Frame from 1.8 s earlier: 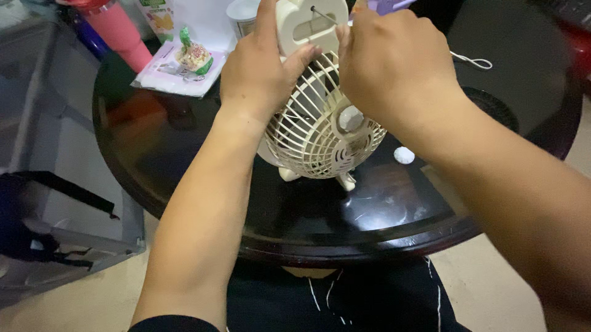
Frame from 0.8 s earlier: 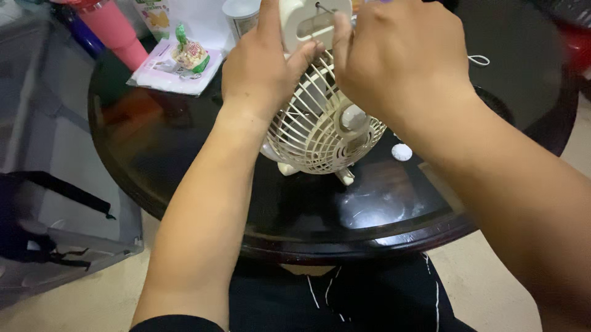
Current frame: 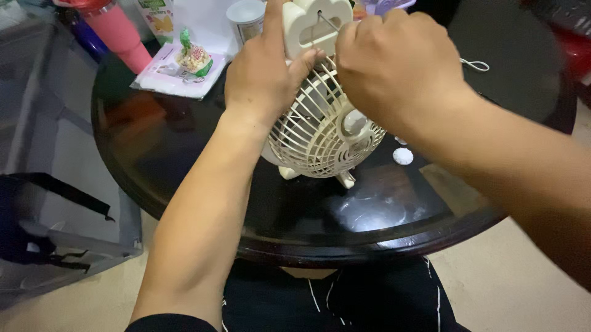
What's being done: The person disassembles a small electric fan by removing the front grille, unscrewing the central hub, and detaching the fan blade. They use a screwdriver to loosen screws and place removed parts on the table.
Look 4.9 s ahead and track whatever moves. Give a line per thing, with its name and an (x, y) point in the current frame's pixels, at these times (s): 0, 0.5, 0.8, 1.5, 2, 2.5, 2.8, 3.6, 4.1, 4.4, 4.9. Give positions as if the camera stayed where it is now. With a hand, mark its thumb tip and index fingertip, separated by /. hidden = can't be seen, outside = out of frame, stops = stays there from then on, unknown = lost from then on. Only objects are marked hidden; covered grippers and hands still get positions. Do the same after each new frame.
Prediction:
blue-handled screwdriver: (333, 26) (340, 24) (333, 20) (350, 31) (347, 24) (362, 28) (350, 25) (354, 33) (355, 35) (354, 36) (365, 44)
right hand: (363, 51)/(369, 42) (351, 39)/(366, 35) (361, 41)/(363, 31) (357, 33)/(364, 7) (360, 25)/(379, 1) (366, 30)/(390, 10) (365, 36)/(387, 8) (368, 36)/(388, 10) (371, 36)/(391, 4) (364, 32)/(381, 14) (377, 57)/(387, 32)

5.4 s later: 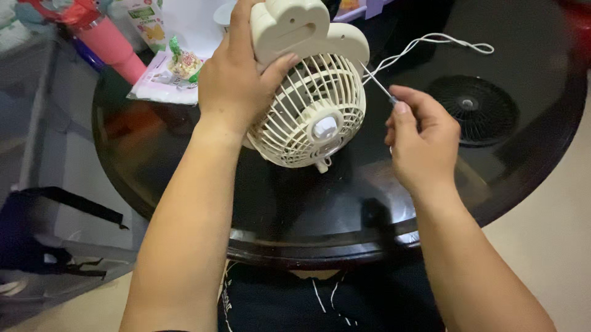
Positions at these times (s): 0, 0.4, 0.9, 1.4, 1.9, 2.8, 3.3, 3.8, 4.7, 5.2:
blue-handled screwdriver: (388, 94) (374, 72) (363, 60) (356, 57) (358, 53) (369, 62) (370, 65) (370, 58) (378, 65) (376, 64)
right hand: (398, 102)/(391, 89) (381, 80)/(379, 66) (371, 63)/(369, 66) (363, 60)/(364, 86) (359, 62)/(372, 71) (385, 58)/(396, 46) (377, 65)/(395, 54) (386, 56)/(403, 47) (385, 70)/(408, 54) (389, 66)/(411, 51)

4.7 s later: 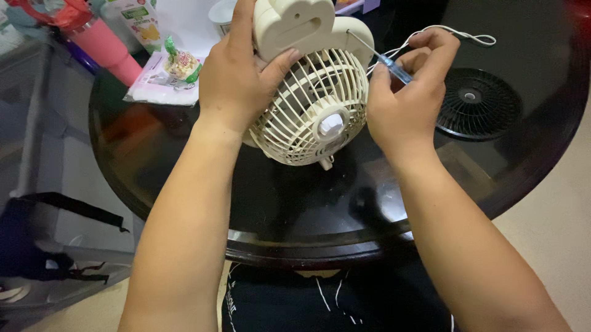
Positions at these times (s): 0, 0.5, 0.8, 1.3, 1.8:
blue-handled screwdriver: (382, 59) (380, 58) (378, 62) (346, 236) hidden
left hand: (295, 55)/outside (297, 55)/outside (298, 56)/outside (295, 53)/outside (301, 54)/(268, 30)
right hand: (390, 64)/(413, 47) (394, 60)/(417, 43) (391, 63)/(414, 46) (360, 81)/(364, 77) (347, 316)/(331, 298)

